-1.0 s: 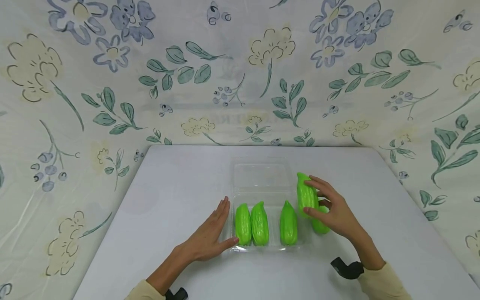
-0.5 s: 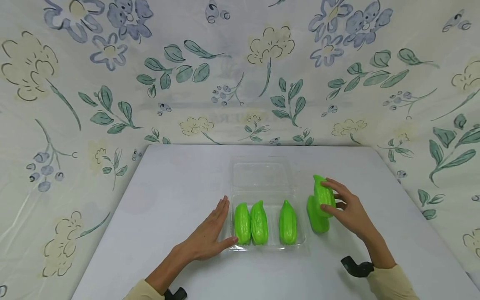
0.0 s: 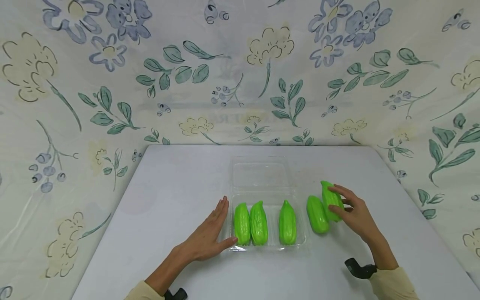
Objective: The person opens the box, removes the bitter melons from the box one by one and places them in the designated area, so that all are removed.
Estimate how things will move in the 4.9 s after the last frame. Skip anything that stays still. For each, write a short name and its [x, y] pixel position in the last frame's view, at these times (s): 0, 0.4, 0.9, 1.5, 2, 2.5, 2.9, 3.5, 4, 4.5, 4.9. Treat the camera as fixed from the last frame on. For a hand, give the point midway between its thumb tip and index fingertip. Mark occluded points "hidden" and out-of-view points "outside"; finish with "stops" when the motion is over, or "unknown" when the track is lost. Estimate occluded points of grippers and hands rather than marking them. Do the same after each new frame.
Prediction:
green bitter melon: [332, 201] [333, 204] [336, 209] stops
green bitter melon: [287, 223] [287, 223] [287, 223] [287, 223] [287, 223] [287, 223] [287, 223] [287, 223] [287, 223] [284, 223] [277, 221]
right hand: [324, 197] [324, 197] [327, 202] [326, 204] [327, 199] [318, 196] [306, 198] [287, 204] [280, 210] [271, 217] [266, 222]

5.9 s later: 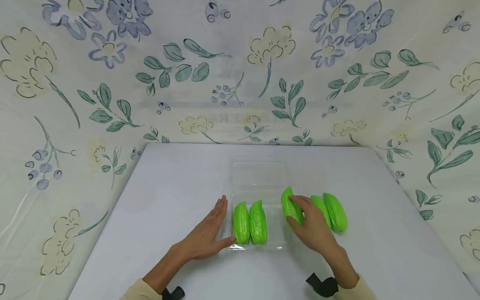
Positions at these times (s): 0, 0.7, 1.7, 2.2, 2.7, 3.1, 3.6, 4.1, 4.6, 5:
green bitter melon: [293, 208] [323, 204] [353, 207] [353, 212] [349, 215] stops
right hand: [283, 208] [316, 201] [347, 206] [347, 210] [342, 212] [343, 212] [340, 207] [332, 202] [323, 200] [309, 201]

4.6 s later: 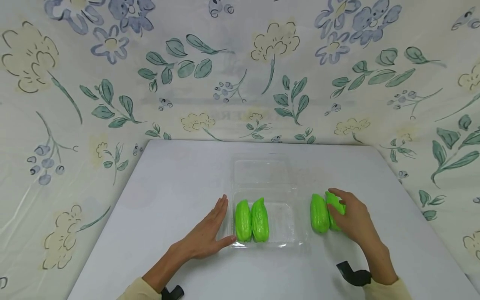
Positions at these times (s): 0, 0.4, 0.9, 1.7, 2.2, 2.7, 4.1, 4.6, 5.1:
green bitter melon: [259, 220] [259, 220] [259, 220] [259, 220] [260, 221] [265, 216] [315, 205] [343, 207] [360, 208]
right hand: [325, 199] [311, 200] [295, 202] [262, 207] [253, 212] [258, 206] [309, 196] [336, 199] [357, 198]

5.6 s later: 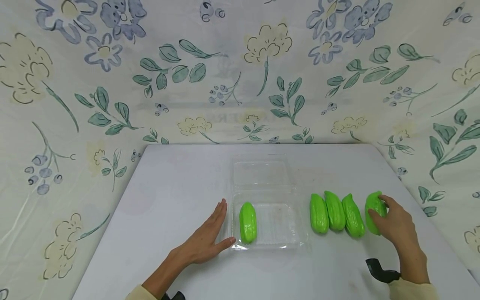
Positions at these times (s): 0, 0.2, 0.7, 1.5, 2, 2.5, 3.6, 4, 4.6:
green bitter melon: [376, 212] [376, 215] [368, 219] stops
right hand: [373, 204] [374, 206] [363, 211] [359, 204] [342, 199] [317, 195] [274, 202] [262, 207] [244, 216]

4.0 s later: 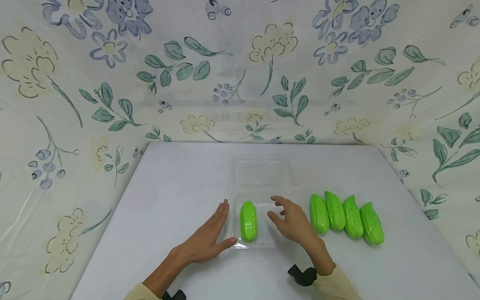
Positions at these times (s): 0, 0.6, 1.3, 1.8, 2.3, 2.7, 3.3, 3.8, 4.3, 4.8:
green bitter melon: [248, 221] [248, 221] [250, 220] [259, 216] [278, 209] [301, 203] [342, 205] [377, 209] [395, 217] [387, 225]
right hand: [264, 206] [246, 215] [246, 212] [256, 210] [274, 202] [299, 197] [340, 198] [379, 200] [398, 208] [388, 219]

